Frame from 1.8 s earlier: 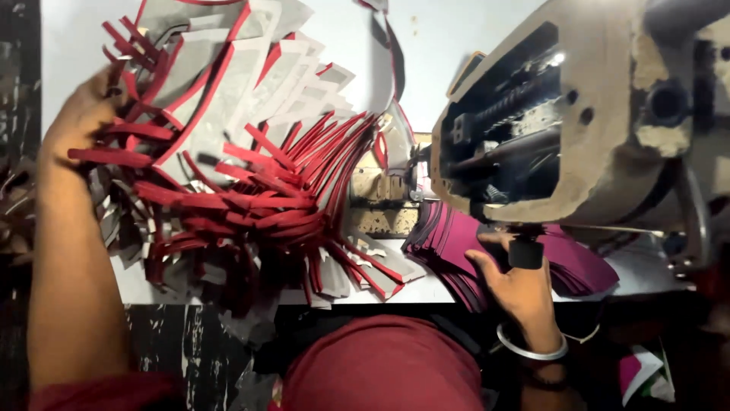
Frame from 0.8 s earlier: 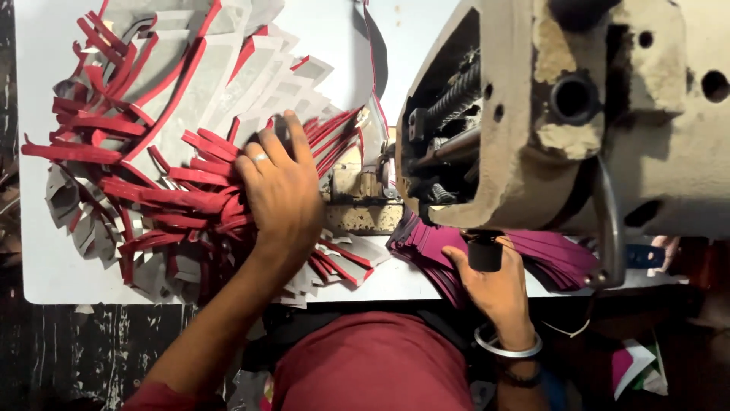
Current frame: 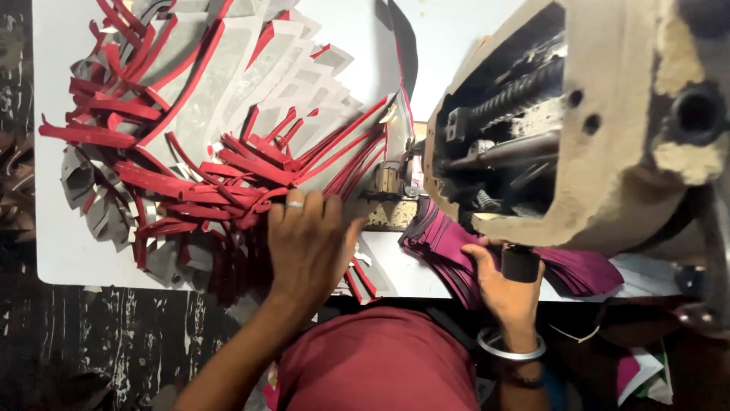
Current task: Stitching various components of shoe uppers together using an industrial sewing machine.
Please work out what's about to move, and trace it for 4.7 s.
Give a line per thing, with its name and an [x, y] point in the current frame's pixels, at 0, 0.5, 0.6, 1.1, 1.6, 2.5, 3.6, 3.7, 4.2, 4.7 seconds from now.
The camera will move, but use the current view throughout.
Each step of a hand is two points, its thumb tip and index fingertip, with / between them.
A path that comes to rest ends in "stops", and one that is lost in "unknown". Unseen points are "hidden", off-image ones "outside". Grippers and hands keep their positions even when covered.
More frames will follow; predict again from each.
grey shoe panel with red trim: hidden [354, 217] [352, 216] [393, 238] [387, 244] [380, 261] [384, 223] [385, 210] [399, 170] [395, 153]
magenta lining piece: [456, 245] [459, 249] [444, 245] [430, 229] [418, 264] [405, 212] hidden hidden hidden hidden
left hand: [362, 221]/[337, 216] [341, 217]/[328, 217] [347, 213]/[328, 220] [385, 265]/[386, 266] [388, 284]/[397, 269] [373, 246]/[380, 227] [393, 171]/[401, 151] [394, 161]/[400, 141] [397, 219]/[400, 200] [390, 177]/[383, 141]
right hand: [468, 244]/[482, 242] [478, 253]/[491, 248] [459, 259]/[464, 243] [426, 265]/[418, 255] [433, 289]/[426, 278] [407, 300]/[412, 295] [395, 298]/[395, 287] [402, 286]/[401, 275] [438, 232]/[433, 217] [416, 225]/[420, 211]

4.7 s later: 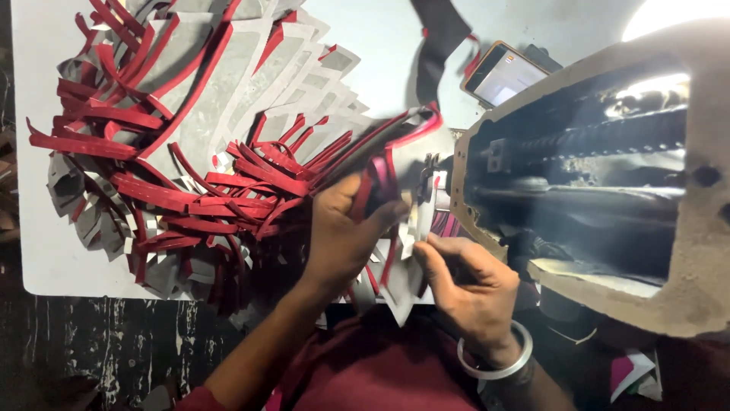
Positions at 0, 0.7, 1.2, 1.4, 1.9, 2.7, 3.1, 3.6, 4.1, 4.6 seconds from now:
grey shoe panel with red trim: [411, 183] [410, 141] [403, 127] [411, 132] stops
grey shoe panel with red trim: hidden hidden hidden hidden [359, 226] [373, 234] [396, 241] [395, 254] [401, 283] [406, 287]
magenta lining piece: hidden hidden hidden hidden [474, 263] [419, 275] [426, 276] [426, 252] [425, 226] hidden
left hand: [401, 203]/[393, 164] [410, 202]/[399, 202] [381, 174]/[381, 164] [369, 233]/[361, 223] [341, 234]/[339, 230] [340, 276]/[345, 268] [384, 294]/[399, 280] [394, 300]/[389, 297] [398, 266]/[399, 243] [413, 247]/[417, 224]
right hand: [424, 249]/[429, 234] [429, 227]/[415, 231] [474, 246]/[491, 228] [469, 255]/[486, 244] [491, 286]/[499, 278] [437, 295]/[438, 279] [436, 310]/[430, 298] [443, 315]/[433, 305] [407, 343]/[416, 336] [392, 370]/[407, 363]

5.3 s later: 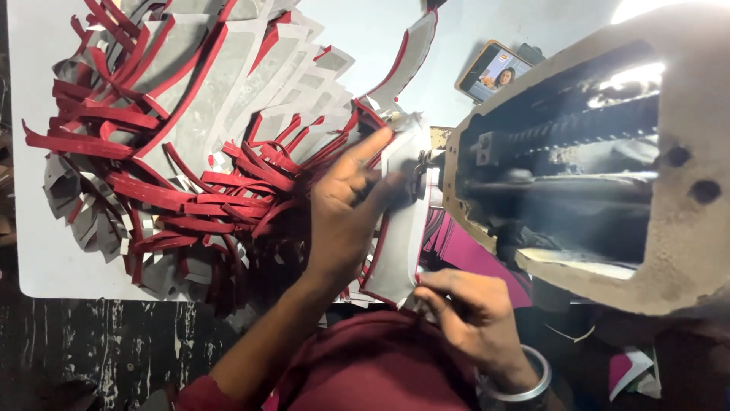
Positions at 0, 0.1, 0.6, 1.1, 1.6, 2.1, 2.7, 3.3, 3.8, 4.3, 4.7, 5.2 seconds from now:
grey shoe panel with red trim: [401, 223] [403, 217] [413, 153] [411, 169] [407, 153] [392, 128] [390, 133] stops
grey shoe panel with red trim: hidden hidden hidden hidden hidden hidden hidden [355, 238] [396, 250] [401, 256] [393, 269] [400, 283]
magenta lining piece: hidden hidden hidden hidden hidden hidden [457, 259] [425, 270] [428, 244] [420, 237] [412, 231] hidden
left hand: [398, 178]/[391, 137] [402, 203]/[400, 169] [407, 216]/[403, 204] [386, 237]/[386, 223] [402, 221]/[390, 204] [388, 172]/[386, 145] [340, 220]/[335, 209] [339, 227]/[333, 223] [389, 274]/[396, 258] [400, 306]/[404, 291] [388, 273]/[388, 265] [402, 256]/[400, 223]
right hand: [421, 293]/[420, 283] [426, 280]/[424, 269] [441, 246]/[437, 227] [410, 264]/[410, 259] [414, 242]/[408, 237] [435, 237]/[432, 223] [486, 249]/[484, 250] [445, 288]/[444, 270] [428, 290]/[420, 273] [444, 313]/[431, 297] [420, 316]/[414, 305] [403, 351]/[399, 344]

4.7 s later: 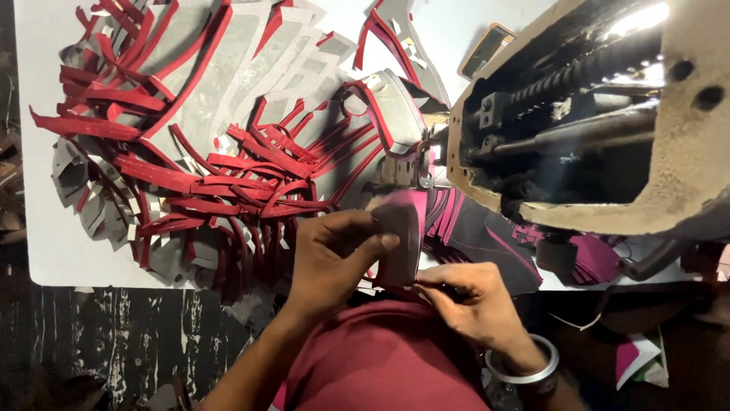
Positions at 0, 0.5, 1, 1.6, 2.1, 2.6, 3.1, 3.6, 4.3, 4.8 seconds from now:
grey shoe panel with red trim: [397, 242] [405, 253] [394, 231] [411, 163] [415, 164] [413, 139] [408, 111] [405, 102] stops
magenta lining piece: hidden hidden hidden hidden hidden hidden hidden hidden [471, 268] [441, 242]
left hand: [392, 241]/[392, 234] [406, 224]/[403, 193] [403, 178]/[411, 160] [401, 213]/[403, 193] [406, 162]/[389, 121] [386, 218]/[397, 202] [409, 152]/[406, 122] [365, 200]/[368, 173] [358, 186]/[355, 180] [358, 184]/[337, 193]
right hand: [423, 288]/[417, 278] [407, 323]/[403, 317] [397, 305]/[395, 293] [437, 243]/[430, 218] [429, 226]/[430, 207] [411, 233]/[408, 232] [435, 190]/[414, 199] [473, 241]/[497, 232] [529, 270]/[534, 244] [464, 252]/[463, 244]

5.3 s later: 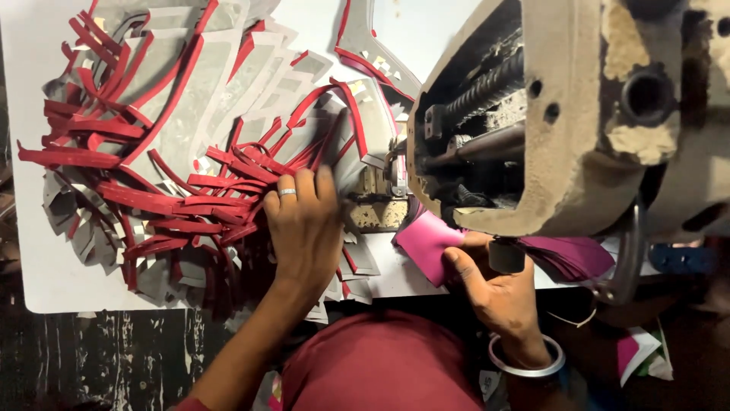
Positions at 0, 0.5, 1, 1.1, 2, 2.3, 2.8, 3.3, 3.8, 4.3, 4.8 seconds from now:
grey shoe panel with red trim: hidden [346, 215] [384, 228] [386, 236] [385, 257] [380, 257] [372, 219] [380, 176] [381, 175] [374, 148] [369, 120]
magenta lining piece: [428, 243] [426, 243] [419, 234] [414, 247] [406, 203] hidden hidden hidden hidden hidden hidden
left hand: [325, 199]/[326, 191] [350, 207]/[327, 219] [377, 254]/[394, 254] [379, 265]/[396, 259] [387, 236]/[385, 212] [387, 221]/[391, 206] [377, 166]/[380, 146] [381, 227]/[381, 203] [370, 185]/[366, 163] [377, 216]/[369, 210] [370, 146]/[369, 146]
right hand: [452, 254]/[452, 250] [446, 251]/[448, 243] [421, 278]/[415, 266] [430, 282]/[422, 272] [401, 314]/[403, 306] [390, 332]/[391, 327] [394, 291]/[394, 282] [427, 244]/[420, 227] [404, 240]/[405, 220] [389, 237]/[383, 242] [419, 212]/[404, 220]

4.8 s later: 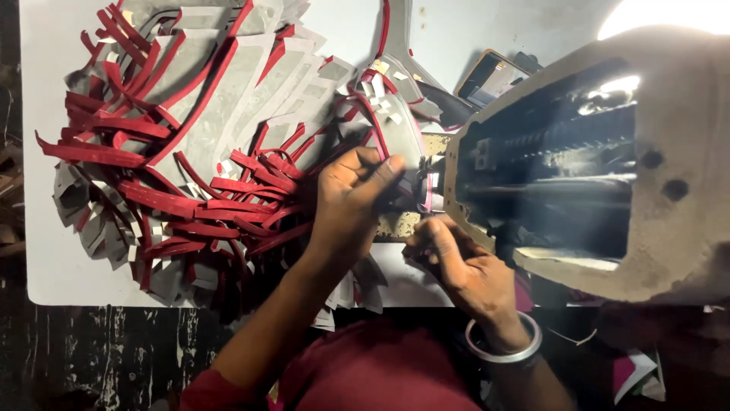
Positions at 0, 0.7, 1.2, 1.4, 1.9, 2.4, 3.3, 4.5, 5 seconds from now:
grey shoe panel with red trim: hidden [354, 206] [386, 239] [400, 244] [406, 260] [401, 277] [398, 245] [412, 160] [408, 145]
magenta lining piece: hidden [463, 260] [422, 253] [427, 259] [379, 244] [410, 221] hidden hidden hidden
left hand: [395, 163]/[394, 161] [321, 205]/[321, 177] [380, 259]/[383, 250] [389, 273]/[402, 276] [403, 299]/[403, 291] [403, 261]/[400, 238] [406, 195]/[403, 160] [390, 240]/[391, 230] [404, 211]/[396, 208]
right hand: [436, 229]/[419, 235] [490, 252]/[493, 245] [425, 281]/[423, 266] [430, 292]/[422, 278] [439, 308]/[429, 298] [409, 326]/[414, 319] [412, 310]/[411, 297] [411, 264]/[410, 259] [418, 236]/[406, 233]

